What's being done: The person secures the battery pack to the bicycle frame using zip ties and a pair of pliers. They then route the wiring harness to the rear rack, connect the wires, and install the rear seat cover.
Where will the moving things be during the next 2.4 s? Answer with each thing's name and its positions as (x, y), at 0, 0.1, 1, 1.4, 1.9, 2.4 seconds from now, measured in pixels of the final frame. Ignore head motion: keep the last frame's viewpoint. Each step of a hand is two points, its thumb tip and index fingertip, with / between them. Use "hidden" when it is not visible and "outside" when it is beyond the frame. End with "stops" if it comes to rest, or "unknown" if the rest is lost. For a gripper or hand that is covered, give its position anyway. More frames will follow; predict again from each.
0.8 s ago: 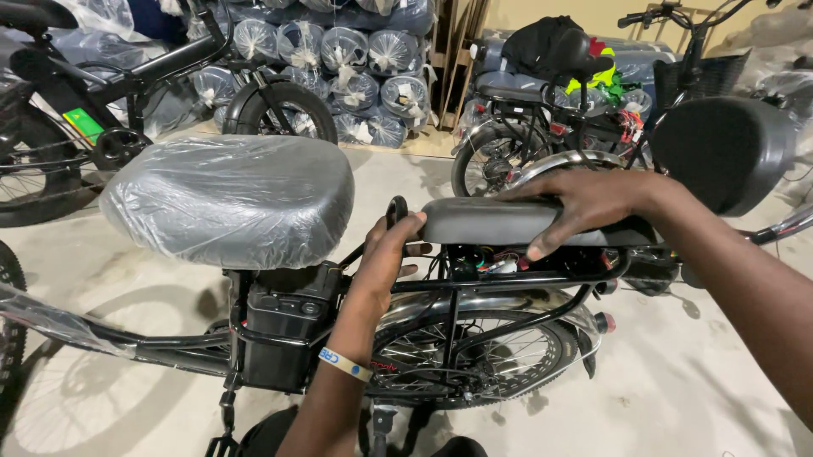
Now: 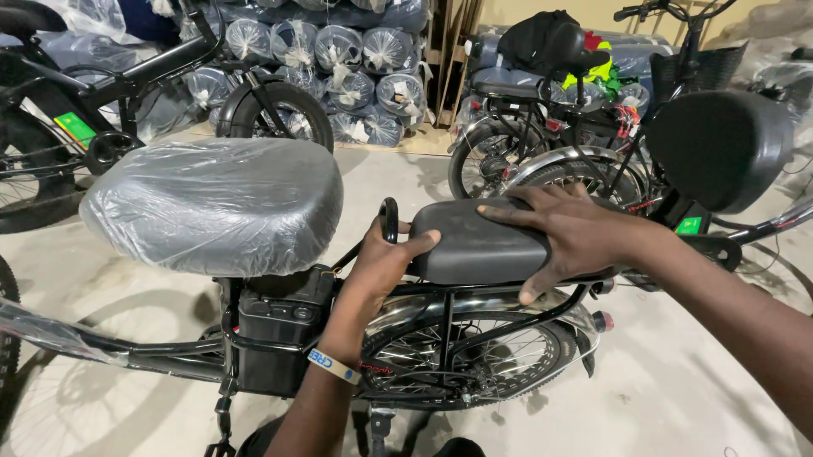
black padded seat cover: (514, 239) (512, 241) (509, 249) (506, 247) stops
left hand: (433, 235)/(412, 228) (435, 239)/(411, 232) (439, 249)/(406, 234) (434, 245)/(402, 230) (426, 242)/(397, 231) (425, 250)/(408, 227)
right hand: (520, 309)/(486, 209) (512, 315)/(473, 213) (540, 238)/(535, 205) (533, 227)/(532, 200) (531, 228)/(527, 200) (556, 222)/(541, 193)

